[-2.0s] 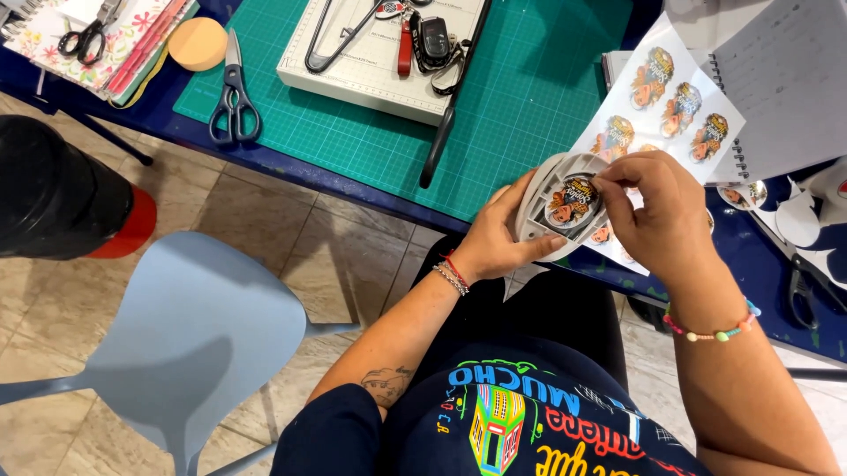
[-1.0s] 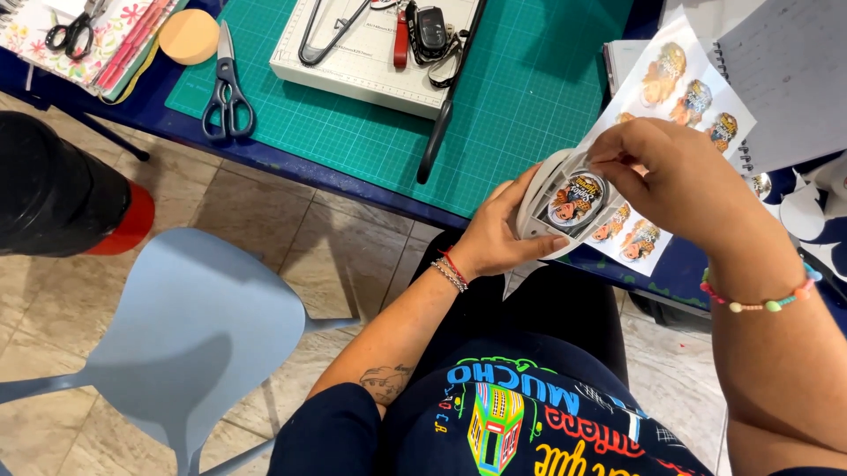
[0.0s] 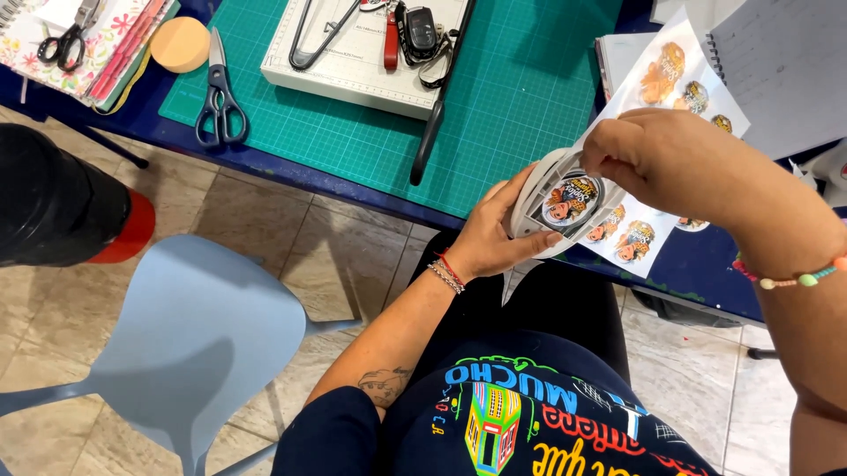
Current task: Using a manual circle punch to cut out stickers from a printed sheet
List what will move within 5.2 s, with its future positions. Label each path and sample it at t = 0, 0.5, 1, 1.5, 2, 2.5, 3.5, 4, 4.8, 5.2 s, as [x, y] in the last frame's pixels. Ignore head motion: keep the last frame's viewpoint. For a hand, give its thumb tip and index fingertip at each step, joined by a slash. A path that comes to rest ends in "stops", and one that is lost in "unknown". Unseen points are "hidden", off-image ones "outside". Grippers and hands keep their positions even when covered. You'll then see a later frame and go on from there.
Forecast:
grey-white circle punch: [560, 206] [559, 205] [557, 204] [554, 204] [560, 205] [562, 200] [531, 182] stops
printed sticker sheet: [658, 141] [661, 145] [657, 144] [656, 145] [655, 161] [646, 183] [615, 198] [620, 186] stops
round cut-out sticker: [570, 201] [568, 201] [567, 198] [565, 197] [565, 199] [578, 195] [541, 168] [544, 162] stops
left hand: [556, 241]/[537, 165] [553, 235]/[536, 168] [551, 232]/[536, 168] [553, 231]/[539, 166] [546, 218]/[547, 169] [537, 203]/[549, 172] [523, 175]/[530, 170] [531, 165]/[522, 176] stops
right hand: [598, 164]/[599, 169] [591, 171]/[594, 169] [577, 179]/[586, 160] [572, 176]/[574, 156] [577, 173]/[574, 148] [588, 168]/[596, 140] [539, 150]/[541, 120] [580, 155]/[596, 138] [575, 152]/[591, 136] [577, 149]/[590, 135]

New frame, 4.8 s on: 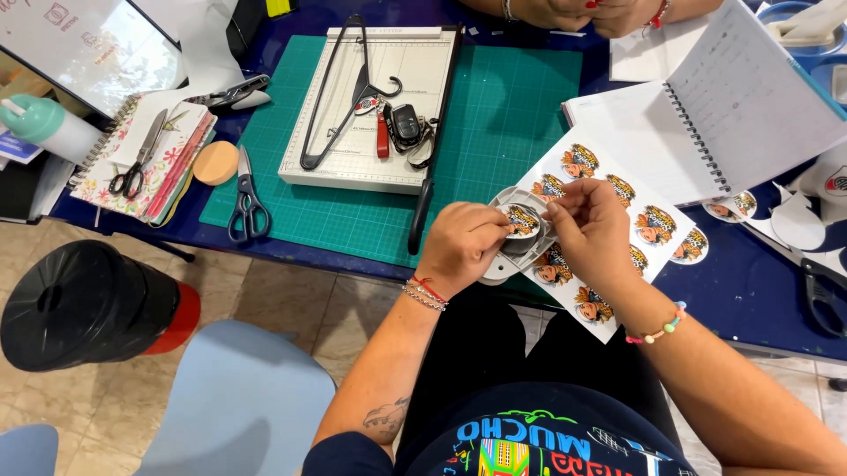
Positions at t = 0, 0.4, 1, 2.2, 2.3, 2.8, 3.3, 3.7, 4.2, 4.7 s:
printed sticker sheet: [602, 230] [601, 227] [599, 228] [597, 223] [597, 224] [594, 216] [588, 218] [576, 210] stops
round cut-out sticker: [521, 222] [521, 221] [518, 221] [518, 214] [517, 213] [514, 218] [514, 223] [518, 225] [620, 229] [725, 234]
small metal pin: [543, 204] [540, 201] [538, 199] hidden hidden hidden hidden hidden [735, 264] [734, 266]
left hand: [510, 227]/[506, 236] [508, 228]/[507, 236] [505, 230]/[504, 237] [507, 224]/[509, 224] [508, 224]/[510, 219] [506, 243]/[497, 187] [506, 244]/[495, 186] [506, 229]/[516, 222] [565, 240]/[590, 227] [698, 270]/[710, 239]
right hand: [552, 208]/[563, 192] [552, 205]/[561, 192] [551, 205]/[559, 192] [511, 158]/[510, 139] [512, 159]/[510, 141] [502, 164]/[500, 149] [491, 168]/[486, 155] [546, 162]/[544, 148] [746, 274]/[739, 259] [760, 306]/[748, 293]

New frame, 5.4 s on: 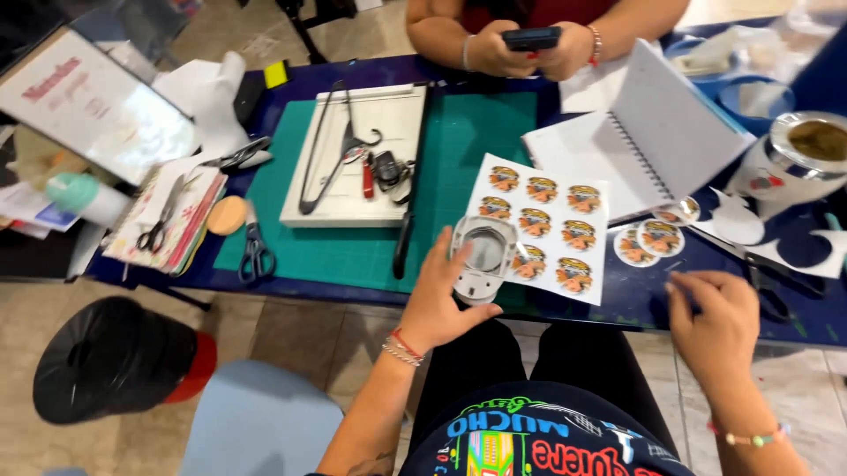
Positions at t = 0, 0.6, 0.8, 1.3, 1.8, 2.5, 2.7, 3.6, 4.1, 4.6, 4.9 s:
grey-white circle punch: [482, 259] [485, 279] [482, 294] [482, 294] [495, 321] [525, 315] [519, 322] [534, 282] [530, 284] [522, 311] [519, 312]
printed sticker sheet: [540, 226] [528, 214] [519, 226] [520, 219] [533, 230] [561, 221] [551, 227] [509, 195] [515, 183] [526, 217] [540, 207]
left hand: [493, 303]/[474, 244] [494, 313]/[471, 282] [495, 329]/[472, 293] [463, 291]/[448, 271] [481, 310]/[470, 295] [505, 332]/[461, 302] [500, 330]/[467, 319] [511, 304]/[483, 314] [503, 319]/[472, 315] [501, 337]/[466, 340] [502, 333]/[468, 348]
right hand: [670, 286]/[668, 279] [493, 327]/[491, 293] [488, 332]/[489, 299] [519, 331]/[516, 285] [524, 341]/[512, 323] [527, 320]/[534, 302] [517, 326]/[527, 307] [519, 286]/[554, 272] [516, 285]/[546, 269] [516, 316]/[534, 307] [507, 312]/[524, 304]

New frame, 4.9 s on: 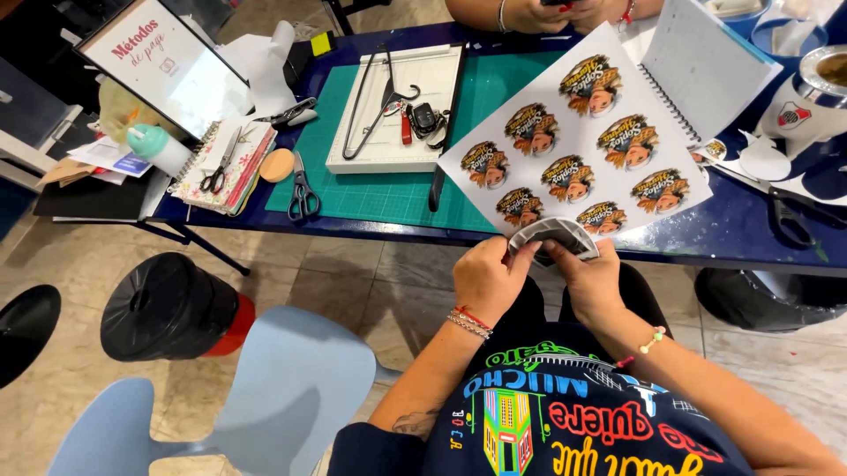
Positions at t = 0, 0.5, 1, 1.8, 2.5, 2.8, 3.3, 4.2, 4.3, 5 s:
grey-white circle punch: [553, 243] [557, 228] [540, 179] [506, 213] [533, 204] [526, 201] [515, 198] [515, 183] [513, 183] [494, 184]
printed sticker sheet: [576, 149] [568, 138] [542, 106] [552, 145] [601, 133] [582, 135] [578, 139] [583, 122] [574, 117] [522, 109]
left hand: [538, 251]/[506, 267] [545, 236]/[515, 255] [520, 198]/[495, 216] [506, 214]/[484, 190] [524, 209]/[497, 177] [523, 203]/[504, 174] [519, 191]/[492, 168] [512, 188]/[490, 167] [503, 184]/[481, 168] [484, 170]/[464, 171]
right hand: [542, 240]/[558, 234] [542, 230]/[562, 230] [523, 191]/[542, 198] [516, 225]/[519, 234] [535, 203]/[567, 181] [532, 202]/[555, 180] [547, 190]/[555, 179] [532, 182]/[545, 154] [527, 182]/[538, 151] [501, 172]/[510, 145]

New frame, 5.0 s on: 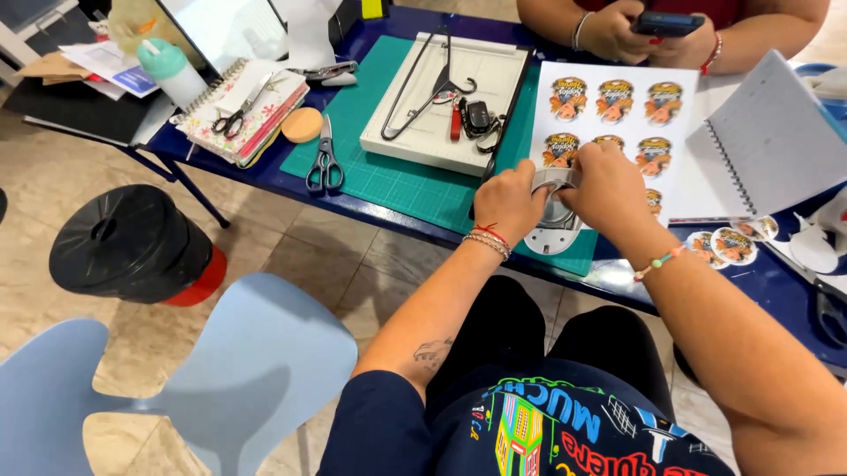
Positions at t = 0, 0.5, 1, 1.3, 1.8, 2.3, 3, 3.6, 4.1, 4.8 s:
grey-white circle punch: [553, 209] [554, 205] [548, 206] [542, 218] [588, 232] [597, 252] [609, 222] [612, 214] [599, 210] [614, 209]
printed sticker sheet: [609, 139] [600, 131] [581, 138] [571, 140] [628, 146] [611, 167] [596, 139] [592, 136] [575, 137] [556, 139]
left hand: [548, 192]/[527, 187] [547, 189]/[525, 184] [542, 192]/[514, 190] [534, 202]/[503, 208] [583, 231]/[540, 227] [580, 248]/[554, 235] [594, 226]/[563, 225] [594, 218]/[568, 220] [576, 213]/[555, 219] [592, 215]/[560, 228]
right hand: [563, 198]/[581, 173] [560, 194]/[577, 172] [566, 221]/[604, 208] [550, 241]/[561, 244] [579, 235]/[596, 236] [582, 242]/[610, 242] [582, 227]/[614, 215] [591, 214]/[630, 203] [575, 214]/[613, 199] [580, 209]/[624, 198]

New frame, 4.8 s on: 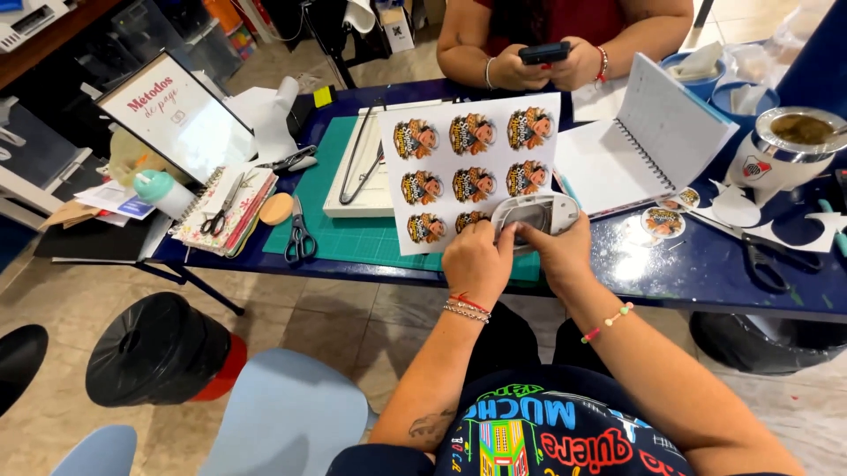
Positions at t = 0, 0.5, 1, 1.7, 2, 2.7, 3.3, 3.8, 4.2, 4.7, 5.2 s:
grey-white circle punch: [535, 217] [532, 222] [501, 220] [521, 239] [509, 256] [509, 263] [501, 270] [528, 275] [540, 271] [536, 273] [536, 276]
printed sticker sheet: [468, 172] [462, 173] [463, 149] [511, 162] [501, 170] [509, 180] [506, 192] [473, 214] [475, 225] [475, 216] [481, 218]
left hand: [515, 227]/[492, 244] [513, 231]/[482, 244] [486, 227]/[462, 230] [512, 267]/[484, 229] [483, 255]/[493, 236] [514, 272]/[501, 250] [524, 289]/[498, 238] [538, 325]/[529, 263] [490, 262]/[496, 248] [467, 250]/[466, 235] [475, 263]/[467, 246]
right hand: [507, 224]/[545, 205] [558, 211]/[575, 210] [532, 215]/[525, 215] [529, 246]/[527, 252] [530, 261]/[521, 278] [539, 281]/[531, 265] [526, 318]/[533, 264] [535, 316]/[546, 255] [535, 316]/[572, 268] [532, 322]/[572, 280] [531, 321]/[572, 280]

